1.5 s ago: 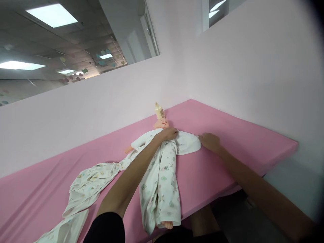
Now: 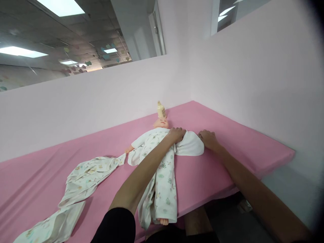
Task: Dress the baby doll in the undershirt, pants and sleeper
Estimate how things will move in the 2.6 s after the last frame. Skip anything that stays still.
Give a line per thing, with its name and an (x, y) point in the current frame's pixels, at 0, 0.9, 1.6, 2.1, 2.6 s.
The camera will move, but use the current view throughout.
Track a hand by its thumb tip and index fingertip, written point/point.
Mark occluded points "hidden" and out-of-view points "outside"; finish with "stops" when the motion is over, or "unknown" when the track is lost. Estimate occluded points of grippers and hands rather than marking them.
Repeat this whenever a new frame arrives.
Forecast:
left hand: (181, 135)/(184, 134) (182, 134)/(183, 130) (185, 134)/(185, 132) (188, 134)/(184, 131) (189, 132)/(183, 129)
right hand: (199, 134)/(200, 139) (192, 132)/(200, 137) (206, 131)/(210, 133) unknown

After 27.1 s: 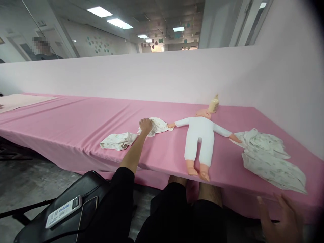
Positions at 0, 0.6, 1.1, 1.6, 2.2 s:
cream baby shirt with yellow print: (154, 126) (157, 127) (167, 187) (195, 191) (171, 193)
left hand: (149, 122)/(148, 121) (143, 121)/(144, 121) unknown
right hand: (260, 200)/(276, 189) (236, 187)/(243, 172) (186, 185)/(192, 164) (207, 161)/(227, 183) (192, 169)/(192, 175)

